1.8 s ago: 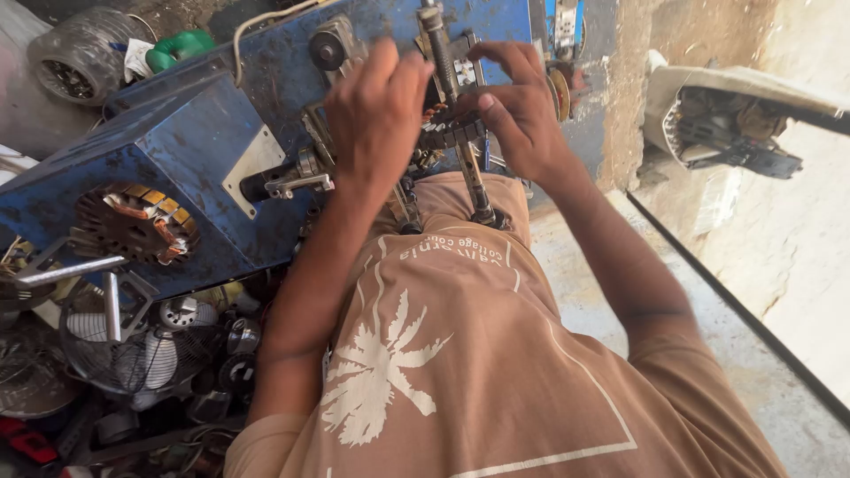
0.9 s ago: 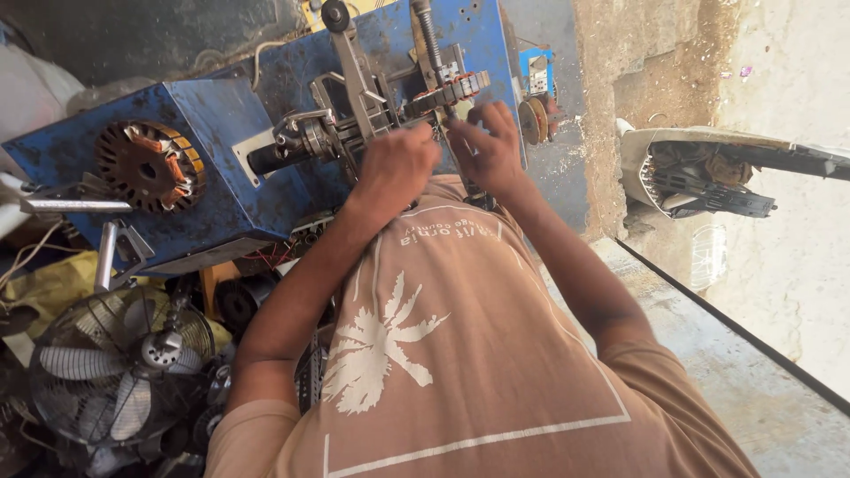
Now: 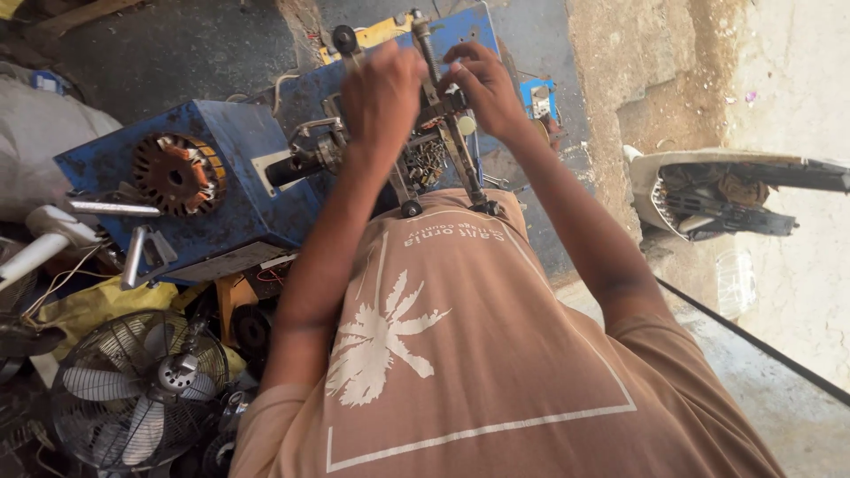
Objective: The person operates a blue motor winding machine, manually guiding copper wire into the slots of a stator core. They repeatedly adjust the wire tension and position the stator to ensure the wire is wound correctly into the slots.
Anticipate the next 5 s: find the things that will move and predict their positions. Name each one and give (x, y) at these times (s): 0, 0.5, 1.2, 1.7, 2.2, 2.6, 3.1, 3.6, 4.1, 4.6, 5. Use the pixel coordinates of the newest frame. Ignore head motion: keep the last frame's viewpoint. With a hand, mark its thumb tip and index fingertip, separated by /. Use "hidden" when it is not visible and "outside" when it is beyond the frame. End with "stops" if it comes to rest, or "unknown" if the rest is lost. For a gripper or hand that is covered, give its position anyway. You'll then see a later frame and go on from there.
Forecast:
thin copper wire: (433, 74) (448, 111) (442, 127) (446, 120) (423, 75) (453, 97) (445, 122) (453, 88) (445, 67) (451, 76) (539, 97)
left hand: (423, 63)/(412, 68) (449, 121)/(452, 121) (440, 154)/(444, 150) (438, 132)/(434, 138) (416, 56)/(402, 63) (456, 114)/(449, 116) (437, 142)/(439, 141) (453, 68)/(439, 71) (446, 49)/(429, 54) (434, 94)/(434, 68) (330, 135)/(319, 126)
right hand: (454, 69)/(442, 89) (458, 67)/(446, 82) (459, 64)/(442, 88) (456, 138)/(459, 122) (468, 103)/(469, 101) (463, 66)/(448, 87) (453, 130)/(446, 119) (459, 111)/(456, 110) (490, 86)/(492, 87) (457, 82)/(464, 85) (552, 82)/(541, 93)

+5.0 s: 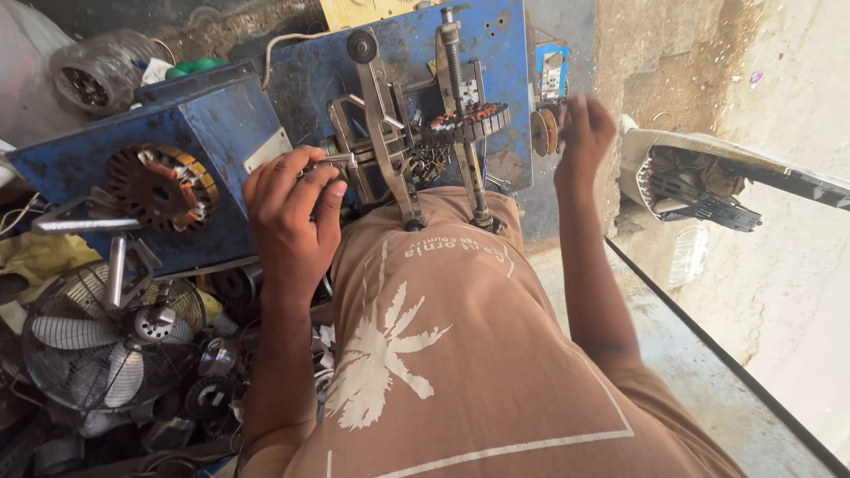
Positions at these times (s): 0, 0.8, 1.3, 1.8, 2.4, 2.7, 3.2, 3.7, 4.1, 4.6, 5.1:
bent metal winding arm: (327, 161) (300, 139) (294, 133) (307, 120) (304, 118) (304, 122) (314, 123) (306, 142) (316, 132) (316, 132) (314, 116)
thin copper wire: (560, 114) (354, 169) (373, 162) hidden hidden hidden hidden hidden hidden hidden (402, 192)
left hand: (345, 178)/(332, 166) (358, 218)/(356, 204) (314, 235)/(301, 223) (344, 159)/(319, 135) (334, 156)/(303, 130) (324, 155)/(298, 134) (343, 121)/(319, 106) (291, 116)/(294, 104) (284, 136)/(280, 119) (274, 152)/(249, 124) (344, 187)/(342, 167)
right hand: (578, 101)/(563, 109) (350, 169)/(340, 147) (398, 156)/(395, 160) (571, 162)/(583, 156) (775, 213)/(786, 198) (672, 307)/(659, 294) (538, 284)/(533, 277) (490, 224)/(481, 205) (416, 157)/(410, 132) (423, 233)/(421, 231) (407, 195)/(412, 201)

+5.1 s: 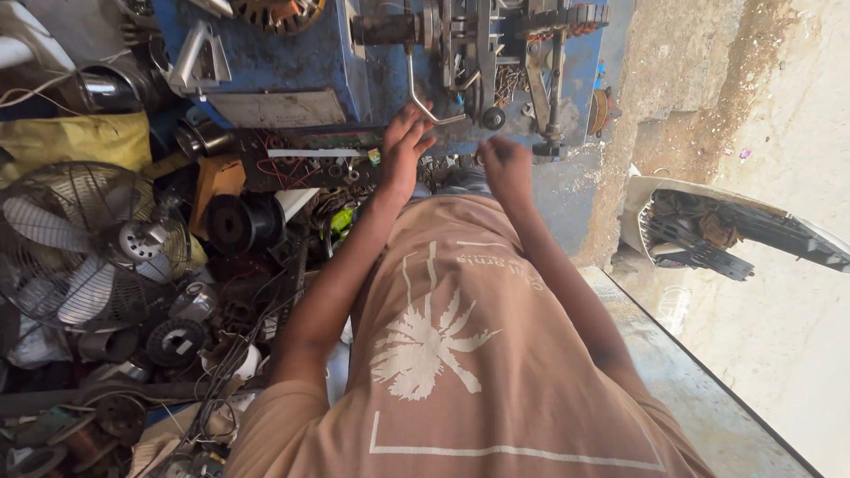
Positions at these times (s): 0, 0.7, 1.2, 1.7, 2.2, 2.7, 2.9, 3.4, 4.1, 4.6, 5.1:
bent metal winding arm: (409, 40) (400, 41) (404, 50) (391, 41) stops
thin copper wire: (475, 138) (467, 139) (477, 98) (474, 91) (492, 121) (392, 217) (387, 201) (484, 188) (451, 68) (535, 84) (538, 63)
left hand: (418, 119)/(420, 100) (423, 121)/(424, 84) (428, 106)/(429, 73) (388, 95)/(399, 103) (347, 151)/(362, 160) (349, 223)/(339, 223) (294, 211)/(284, 216) (426, 179)/(430, 185) outside (531, 56)/(534, 78) (540, 75)/(531, 74)
right hand: (482, 141)/(481, 151) (490, 140)/(477, 151) (478, 99)/(481, 99) (474, 94)/(479, 91) (498, 128)/(490, 117) (434, 207)/(438, 199) (479, 186)/(486, 185) (506, 186)/(546, 114) (558, 148)/(539, 158) (527, 103)/(527, 99) (544, 63)/(546, 60)

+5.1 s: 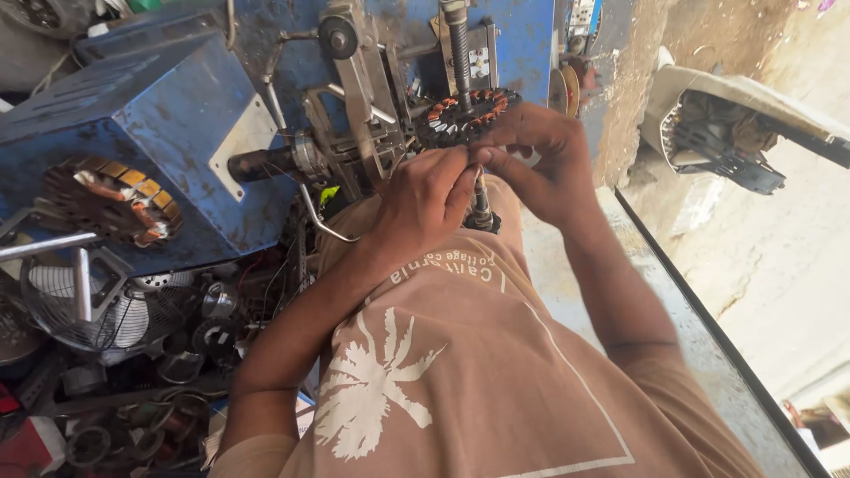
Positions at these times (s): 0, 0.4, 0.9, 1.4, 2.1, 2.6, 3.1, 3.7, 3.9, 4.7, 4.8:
thin copper wire: (473, 151) (476, 136) (470, 142) (468, 143) (470, 159) (473, 162) (486, 120) (438, 56) (440, 80) (456, 141) (463, 154)
left hand: (475, 169)/(466, 167) (473, 186)/(462, 185) (469, 202)/(463, 190) (467, 201)/(456, 193) (469, 196)/(460, 183) (469, 202)/(459, 198) (492, 127)/(475, 125) (434, 42)/(409, 32) (438, 68)/(416, 65) (452, 185)/(447, 183) (456, 196)/(446, 193)
right hand: (480, 151)/(484, 143) (475, 108)/(488, 101) (463, 114)/(477, 104) (467, 112)/(480, 102) (478, 182)/(463, 135) (472, 146)/(462, 115) (469, 145)/(478, 103) (497, 145)/(460, 103) (502, 141)/(465, 103) (491, 127)/(466, 96) (482, 134)/(466, 98)

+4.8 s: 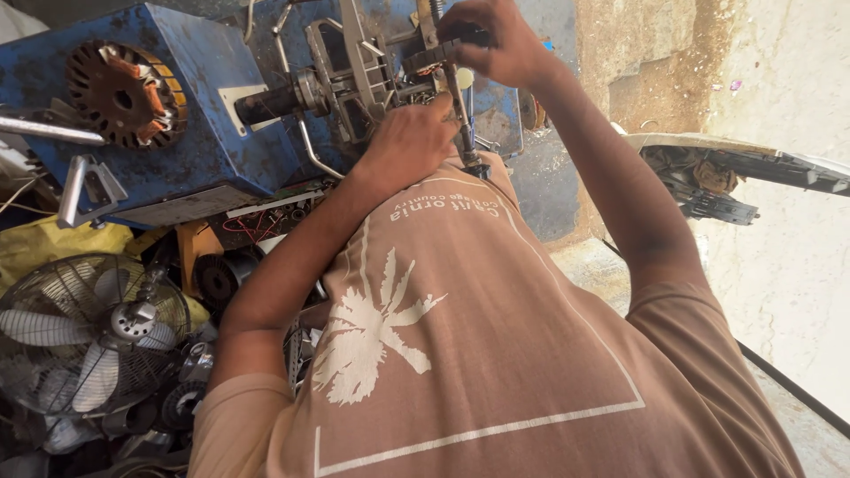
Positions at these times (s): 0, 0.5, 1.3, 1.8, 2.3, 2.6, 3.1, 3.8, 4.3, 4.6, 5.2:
thin copper wire: (446, 90) (453, 34) (447, 74) (447, 87) (462, 29) (457, 33) (431, 35) (422, 41) (425, 42) (441, 86) (429, 93)
left hand: (444, 132)/(436, 132) (460, 51)/(444, 48) (445, 87)/(441, 73) (447, 127)/(443, 121) (469, 37)/(459, 26) (467, 42)/(455, 31) (428, 17)/(413, 13) (413, 30)/(404, 29) (418, 33)/(411, 34) (442, 99)/(434, 91) (429, 136)/(425, 134)
right hand: (459, 57)/(443, 28) (448, 77)/(443, 6) (469, 64)/(446, 39) (446, 76)/(449, 10) (461, 78)/(454, 3) (459, 95)/(455, 2) (452, 78)/(450, 14) (475, 18)/(471, 21) (451, 66)/(442, 71) (451, 56)/(446, 70) (462, 36)/(465, 17)

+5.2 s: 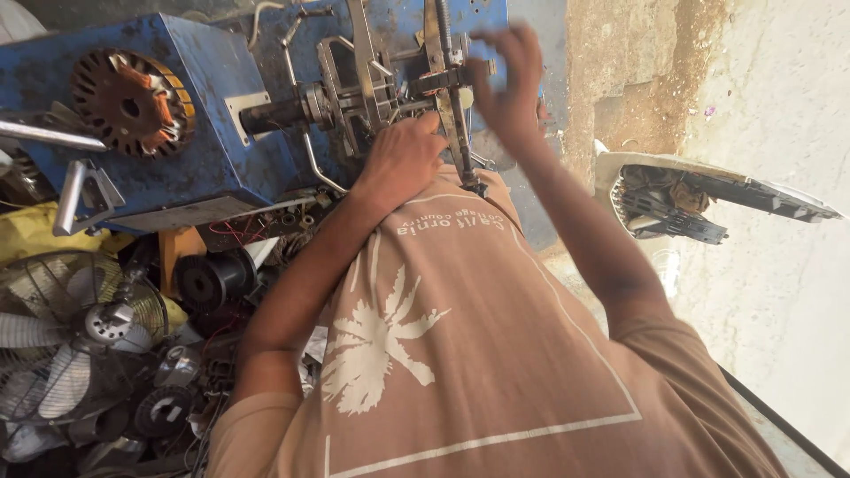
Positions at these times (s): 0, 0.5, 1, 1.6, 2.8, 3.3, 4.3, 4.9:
thin copper wire: (441, 114) (460, 79) (448, 54) (461, 95) (456, 80) (458, 110) (453, 117) (459, 79)
left hand: (438, 156)/(435, 154) (458, 47)/(449, 49) (442, 42)/(427, 42) (465, 117)/(460, 111) (457, 85)/(445, 80) (451, 123)/(441, 128) (459, 145)/(458, 134) (460, 44)/(443, 47)
right hand: (478, 62)/(483, 45) (464, 105)/(460, 104) (482, 51)/(462, 66) (461, 47)/(457, 59) (480, 55)/(464, 77) (460, 129)/(465, 114) (471, 53)/(477, 56) (464, 115)/(461, 112)

